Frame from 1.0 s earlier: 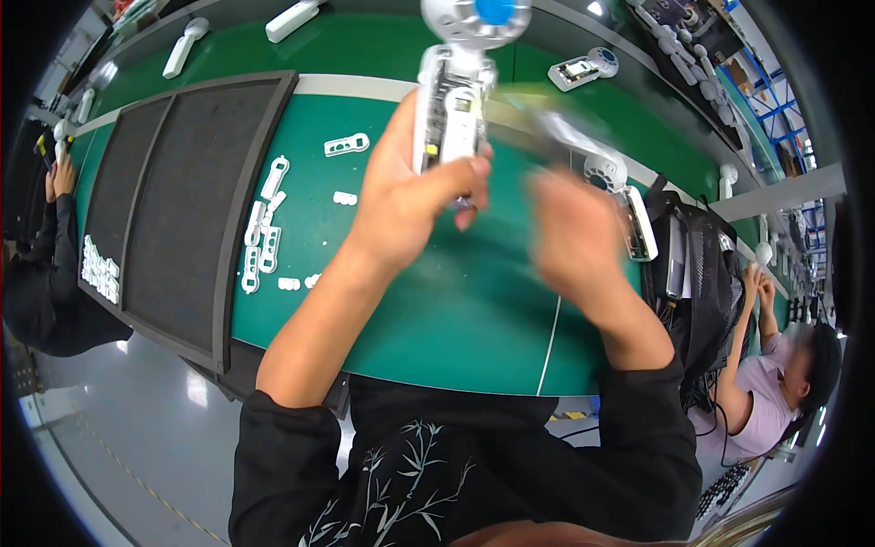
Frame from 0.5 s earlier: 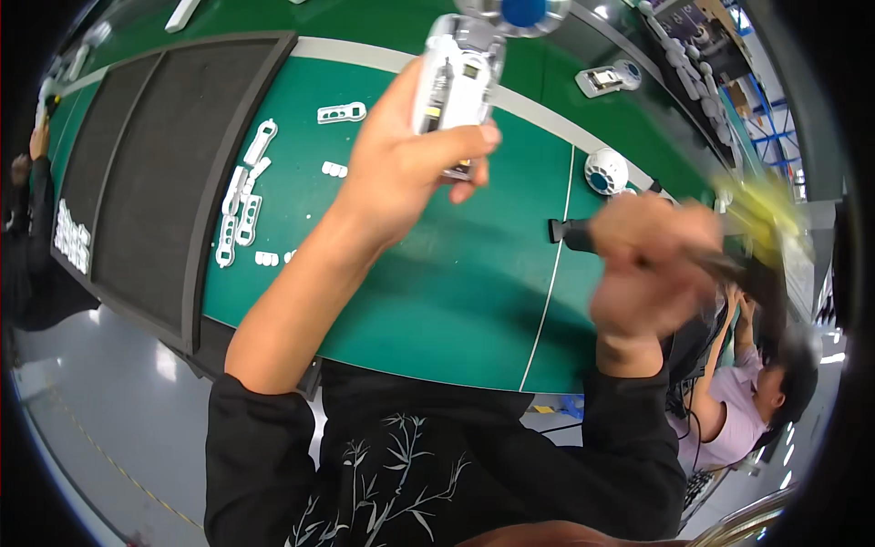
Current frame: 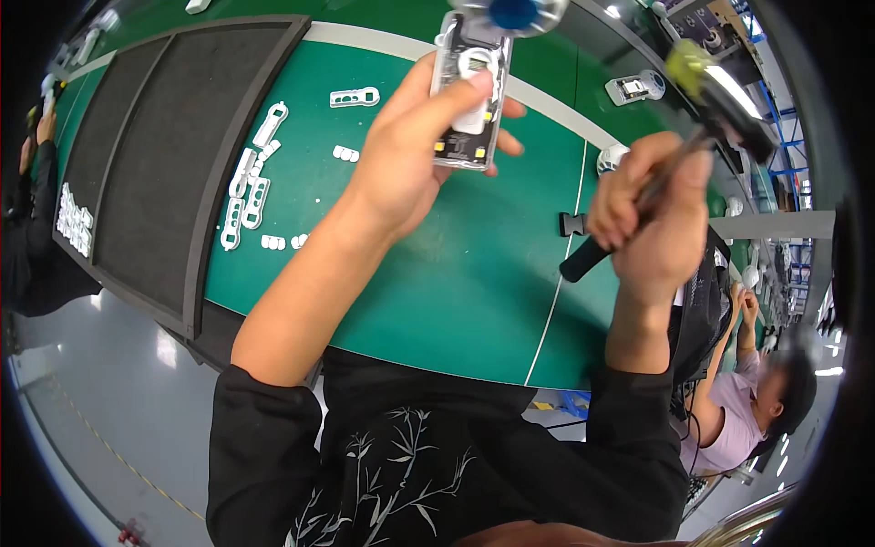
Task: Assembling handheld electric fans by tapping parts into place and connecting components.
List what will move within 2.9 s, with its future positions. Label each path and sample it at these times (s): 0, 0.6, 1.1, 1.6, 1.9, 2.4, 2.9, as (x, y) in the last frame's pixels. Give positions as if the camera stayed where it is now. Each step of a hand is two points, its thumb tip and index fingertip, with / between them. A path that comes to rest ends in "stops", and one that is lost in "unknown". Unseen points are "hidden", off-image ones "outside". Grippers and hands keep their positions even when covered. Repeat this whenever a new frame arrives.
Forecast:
white handheld fan with blue center: (477, 66) (506, 111) (464, 62) (489, 57) (448, 46) (448, 75) (572, 43)
black-handled mallet with yellow tip: (670, 175) (650, 145) (580, 163) (533, 172) (528, 188) (523, 234) (523, 234)
left hand: (473, 69)/(491, 64) (528, 127)/(527, 131) (513, 138)/(480, 53) (501, 125)/(483, 77) (430, 53)/(447, 66) (421, 79)/(455, 91) (442, 83)/(439, 77)
right hand: (657, 152)/(609, 164) (588, 96)/(631, 78) (569, 162)/(561, 172) (529, 167)/(519, 181) (518, 142)/(507, 152) (429, 135)/(431, 119) (500, 41)/(493, 52)

